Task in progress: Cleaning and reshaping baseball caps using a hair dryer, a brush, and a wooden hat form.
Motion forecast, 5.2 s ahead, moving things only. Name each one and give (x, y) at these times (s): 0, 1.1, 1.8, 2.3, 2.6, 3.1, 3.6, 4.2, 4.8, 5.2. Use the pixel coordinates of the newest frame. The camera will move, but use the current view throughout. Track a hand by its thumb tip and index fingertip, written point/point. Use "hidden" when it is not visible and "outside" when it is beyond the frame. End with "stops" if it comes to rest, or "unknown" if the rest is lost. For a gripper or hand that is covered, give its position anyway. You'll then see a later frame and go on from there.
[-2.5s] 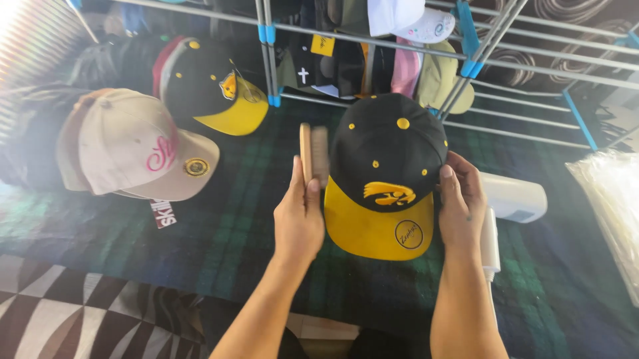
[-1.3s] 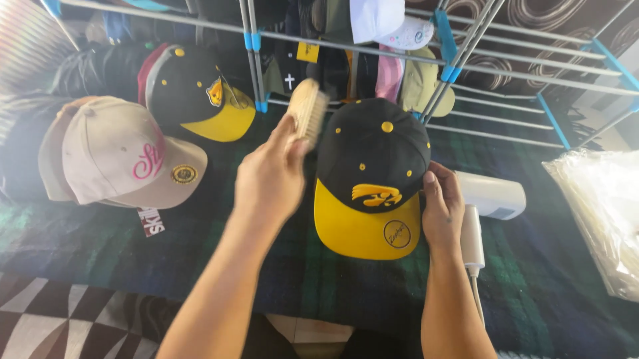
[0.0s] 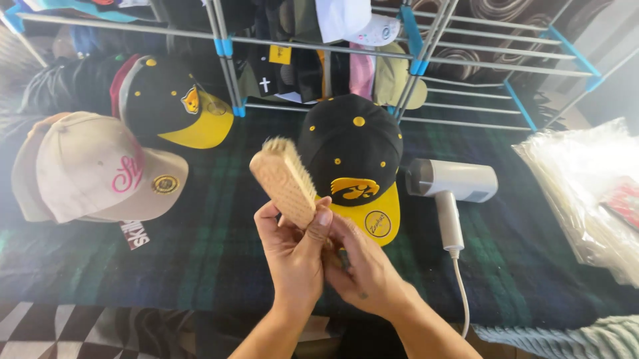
wooden cleaning brush: (286, 183) (413, 149) (410, 173) (370, 122) (398, 105) (330, 206) (324, 206) (373, 212) (428, 178) (416, 154)
left hand: (325, 218)/(292, 206) (302, 159)/(299, 148) (300, 166)/(298, 152) (300, 167)/(298, 152) (301, 167)/(300, 151) (298, 167)/(296, 154) (298, 172)/(294, 154) (298, 171)/(296, 159) stops
right hand: (327, 253)/(312, 215) (433, 174)/(421, 159) (414, 197)/(412, 187) (427, 141)/(424, 125) (428, 138)/(427, 120) (380, 239)/(373, 227) (363, 226)/(361, 224) (416, 224)/(416, 226) (423, 217)/(438, 191) (429, 194)/(430, 169)

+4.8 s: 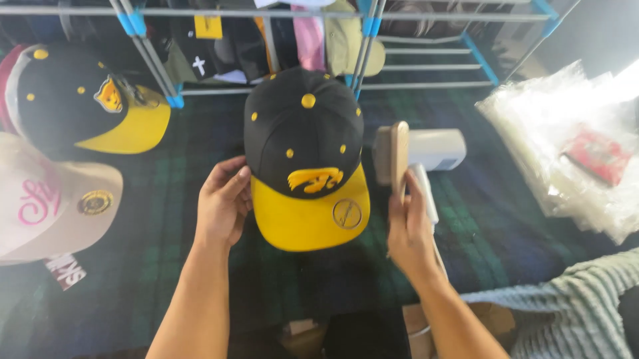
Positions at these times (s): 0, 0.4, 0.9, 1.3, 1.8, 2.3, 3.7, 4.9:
wooden cleaning brush: (393, 157) (378, 131) (255, 167) (312, 216) (325, 232) (350, 210) (262, 237) (261, 198)
left hand: (247, 168)/(247, 157) (248, 166)/(247, 157) (216, 189)/(255, 183) (192, 204)/(256, 196) (251, 211)/(265, 196) (254, 211)/(264, 195) (185, 214)/(266, 192) (178, 216)/(261, 199)
right hand: (393, 200)/(406, 170) (396, 176)/(395, 147) (300, 213)/(288, 198) (354, 248)/(344, 230) (368, 260)/(353, 239) (391, 239)/(384, 229) (310, 258)/(289, 228) (323, 216)/(289, 195)

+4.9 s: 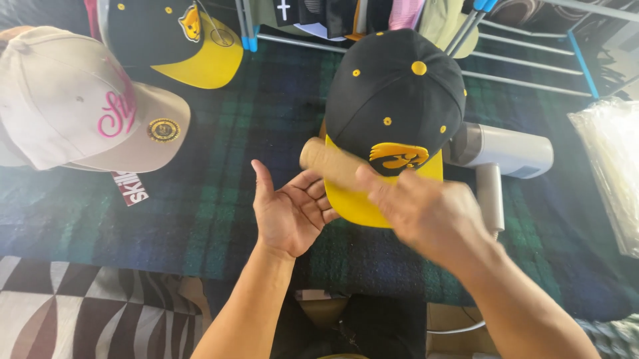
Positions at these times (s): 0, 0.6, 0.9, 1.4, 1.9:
wooden cleaning brush: (334, 165) (376, 198) (395, 202) (445, 230) (459, 121)
left hand: (251, 164)/(336, 166) (259, 161)/(337, 158) (293, 162)/(338, 160) (320, 183)/(328, 158) (321, 181)/(327, 158)
right hand: (393, 198)/(367, 168) (428, 227)/(417, 208) (443, 233)/(445, 232) (492, 264)/(482, 241) (465, 149)/(455, 136)

